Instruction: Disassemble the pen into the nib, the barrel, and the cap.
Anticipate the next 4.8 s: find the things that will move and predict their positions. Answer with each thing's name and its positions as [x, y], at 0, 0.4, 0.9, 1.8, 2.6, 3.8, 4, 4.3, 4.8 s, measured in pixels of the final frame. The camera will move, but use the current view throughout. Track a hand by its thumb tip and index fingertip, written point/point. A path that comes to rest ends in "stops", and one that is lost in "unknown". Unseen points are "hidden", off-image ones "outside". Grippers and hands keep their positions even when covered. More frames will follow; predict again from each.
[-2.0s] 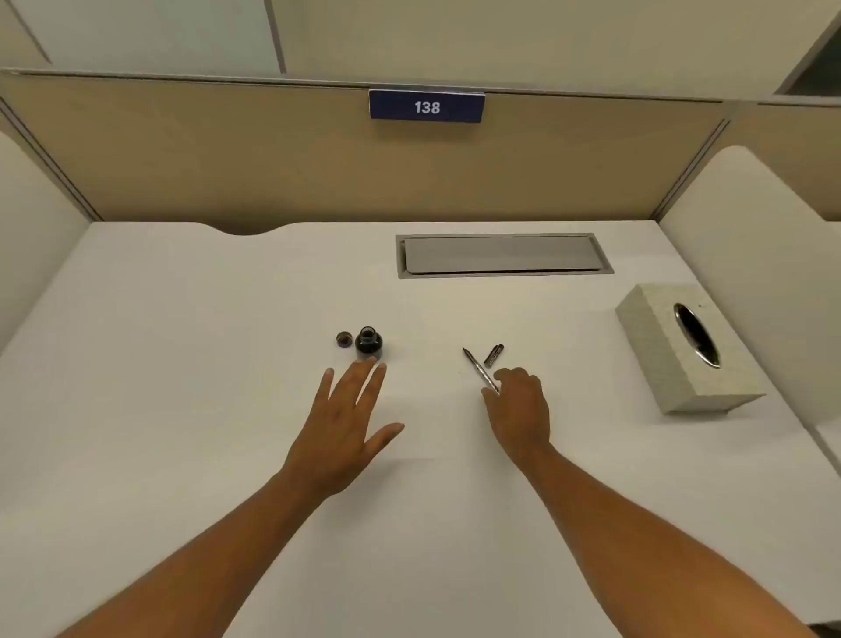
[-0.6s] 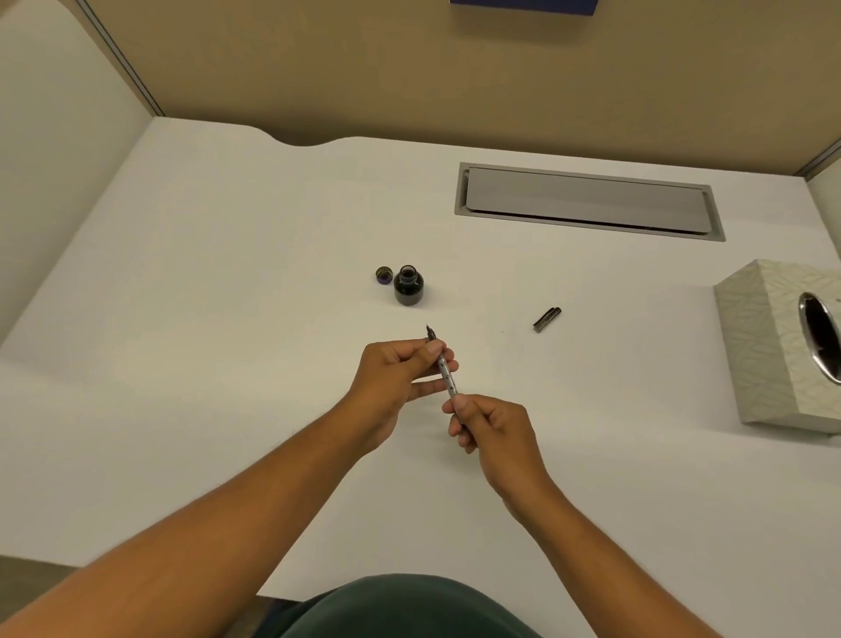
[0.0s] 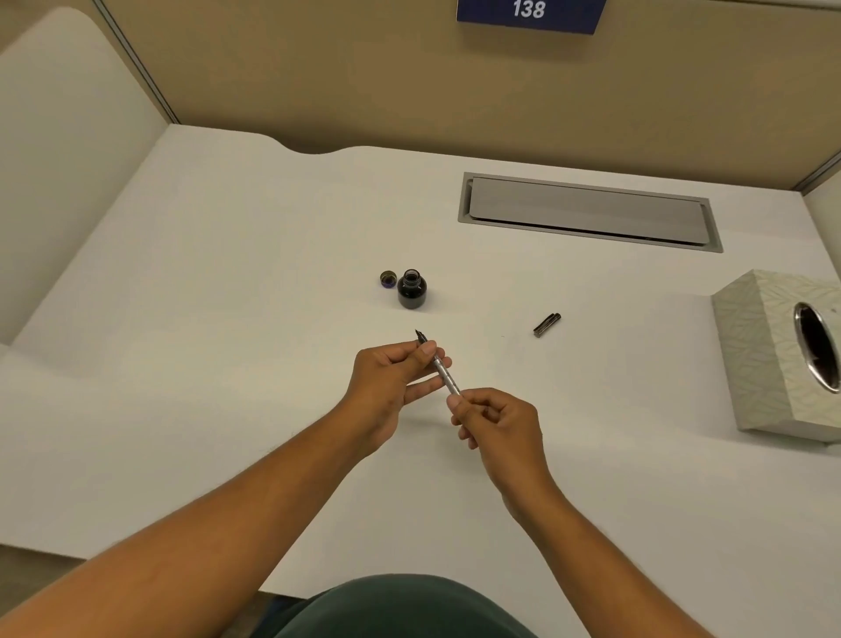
silver pen barrel: [452, 385] [452, 385] [452, 386] [454, 387] [462, 399] [463, 408] [461, 401] [469, 407] [462, 406]
right hand: [455, 395]/[452, 401] [464, 388]/[446, 410] [457, 397]/[449, 406] [455, 404]/[461, 391] [464, 392]/[454, 391] [471, 390]/[451, 389] [460, 402]/[462, 388] [468, 391]/[456, 387] [452, 403]/[453, 394]

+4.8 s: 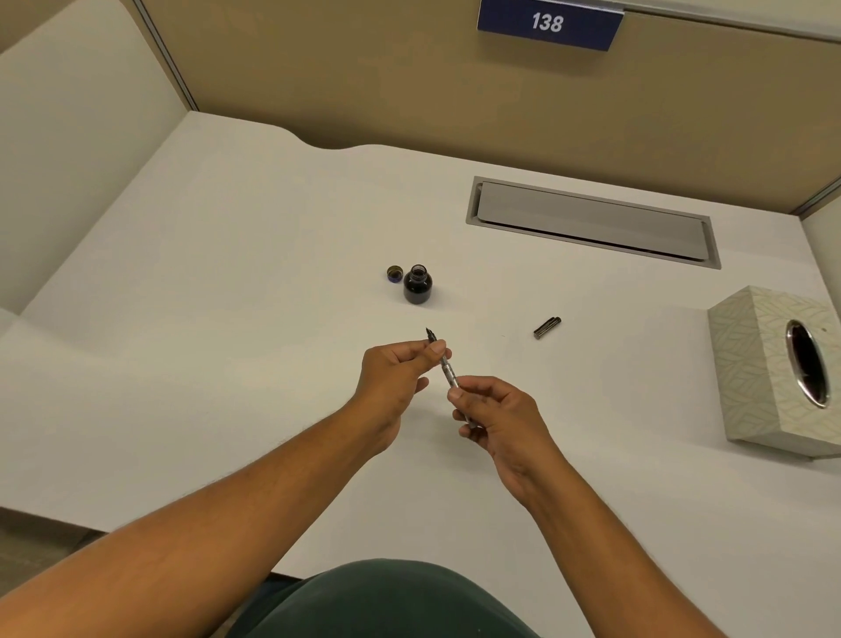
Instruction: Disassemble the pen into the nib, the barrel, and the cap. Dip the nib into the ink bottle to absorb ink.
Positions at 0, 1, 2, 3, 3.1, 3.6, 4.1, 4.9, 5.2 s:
pen nib section with red-tipped converter: [440, 351] [413, 343] [407, 337] [419, 236] [421, 239] [420, 248] [419, 258] stops
silver pen barrel: [461, 397] [482, 397] hidden [478, 401] stops
left hand: [440, 343]/[447, 349] [402, 323]/[404, 328] [393, 326]/[398, 330] [421, 251]/[420, 247] [424, 254]/[424, 249] [423, 259]/[421, 256] [424, 269]/[420, 264] stops
right hand: [452, 393]/[454, 385] [476, 403]/[477, 393] [430, 346]/[430, 345] [428, 211]/[424, 210] [432, 213]/[428, 215] [430, 219]/[427, 224] [427, 228]/[430, 227] [413, 229]/[430, 236] [422, 237]/[438, 233]

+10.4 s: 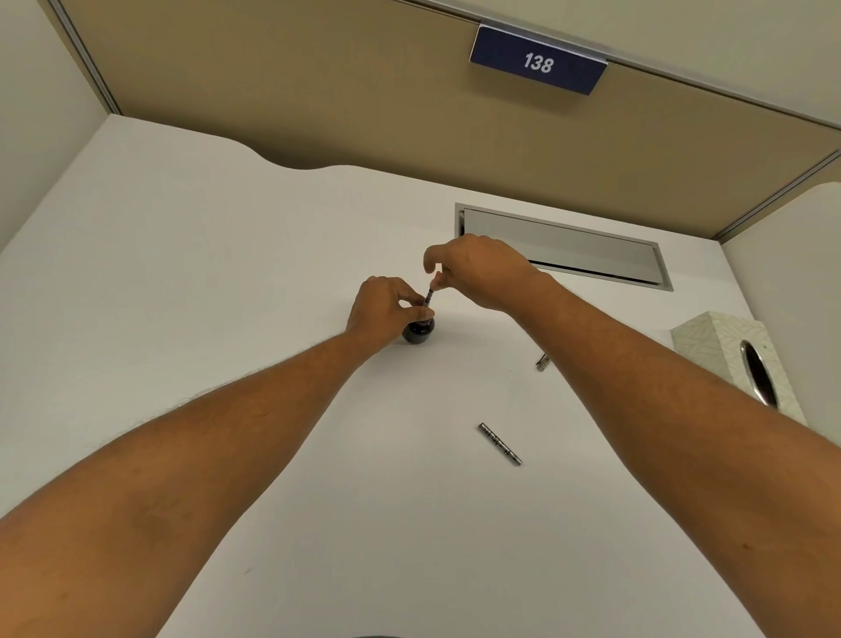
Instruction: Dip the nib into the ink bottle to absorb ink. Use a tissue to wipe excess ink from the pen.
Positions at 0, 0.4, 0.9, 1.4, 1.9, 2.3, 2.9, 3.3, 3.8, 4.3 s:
pen nib section with red-tipped converter: [428, 299] [427, 296] [427, 296] [427, 297] [426, 294] [439, 287] [508, 339] [607, 385] [709, 452] [694, 448]
left hand: [429, 315]/[420, 307] [427, 313]/[420, 307] [427, 314]/[420, 308] [427, 315]/[419, 308] [429, 311]/[419, 303] [431, 307]/[414, 277] [513, 350]/[508, 351] [613, 389]/[620, 398] [716, 446]/[718, 446] [701, 442]/[702, 442]
right hand: [434, 278]/[437, 271] [430, 269]/[447, 269] [431, 271]/[445, 270] [426, 270]/[446, 278] [427, 269]/[445, 275] [454, 255]/[470, 270] [550, 350]/[531, 369] [633, 421]/[609, 433] [779, 443]/[770, 443] [771, 387]/[775, 380]

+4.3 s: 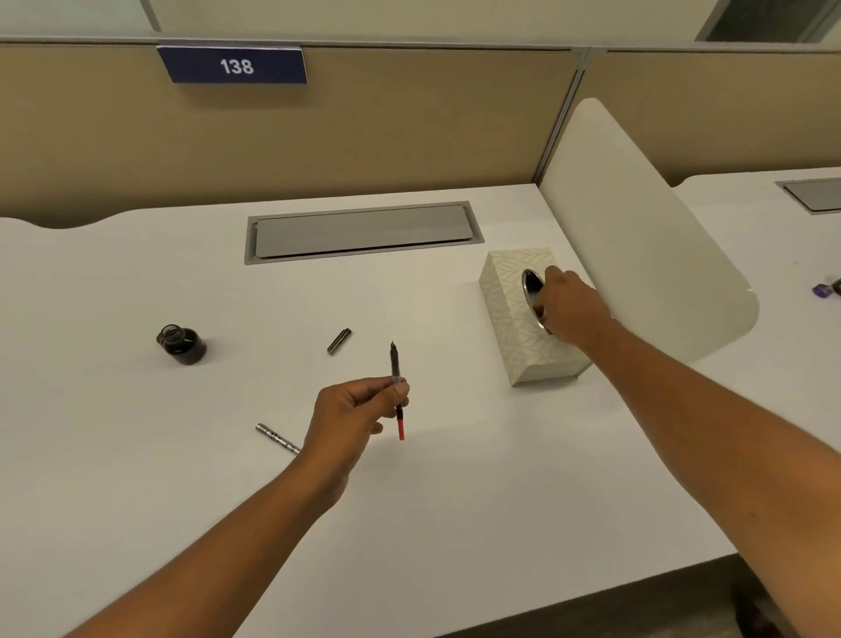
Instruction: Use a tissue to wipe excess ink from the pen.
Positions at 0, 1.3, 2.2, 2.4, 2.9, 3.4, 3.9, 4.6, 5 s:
pen nib section with red-tipped converter: [397, 391] [405, 385] [376, 374] [370, 380] [367, 381] [346, 407] [356, 418] [354, 404] [337, 382]
white tissue: hidden [541, 297] [401, 355] [392, 352] [384, 363] [373, 368] [374, 365] [386, 349] [380, 361]
left hand: [402, 383]/[407, 382] [409, 377]/[414, 376] [373, 377]/[383, 372] [367, 381]/[377, 382] [364, 379]/[376, 399] [367, 394]/[373, 393] [358, 400]/[370, 417] [358, 387]/[375, 399] [348, 385]/[343, 374]
right hand: [551, 308]/[555, 301] [543, 289]/[558, 289] [409, 337]/[401, 330] [411, 337]/[391, 333] [390, 368]/[376, 352] [380, 374]/[372, 357] [379, 378]/[365, 354] [388, 364]/[379, 337] [389, 369]/[380, 338]

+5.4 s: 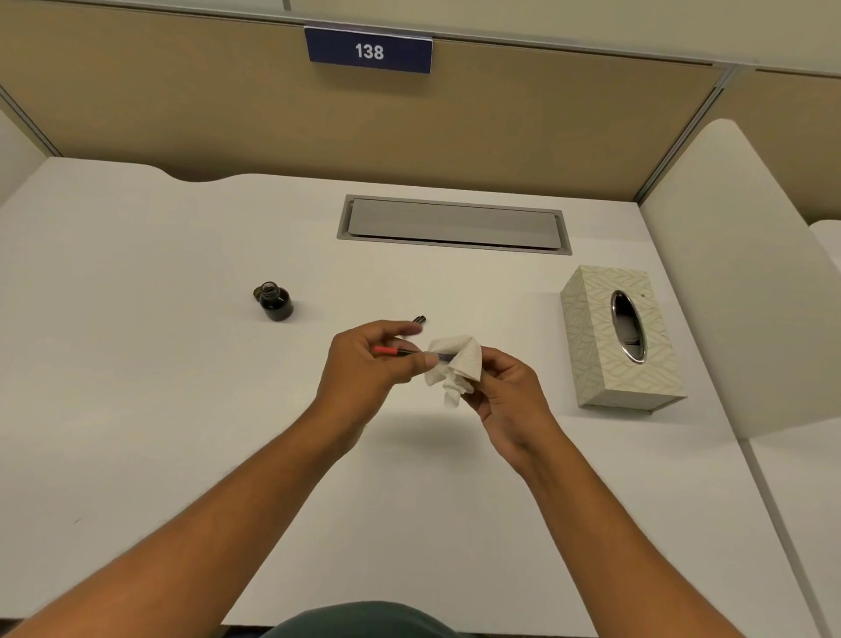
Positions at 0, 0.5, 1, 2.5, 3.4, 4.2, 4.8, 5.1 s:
pen nib section with red-tipped converter: [418, 354] [405, 341] [392, 331] [366, 313] [369, 303] [378, 315] [369, 305] [346, 307]
white tissue: [455, 366] [439, 369] [422, 368] [409, 353] [424, 357] [410, 358] [411, 356] [390, 350]
left hand: [433, 357]/[423, 332] [426, 351]/[419, 339] [413, 338]/[403, 331] [388, 321]/[380, 319] [385, 310]/[385, 304] [399, 328]/[397, 320] [386, 313]/[387, 304] [358, 309]/[368, 308]
right hand: [453, 367]/[446, 351] [438, 368]/[432, 351] [425, 360]/[420, 346] [421, 342]/[429, 321] [423, 352]/[411, 345] [418, 352]/[415, 347] [413, 359]/[419, 349] [403, 350]/[403, 343]

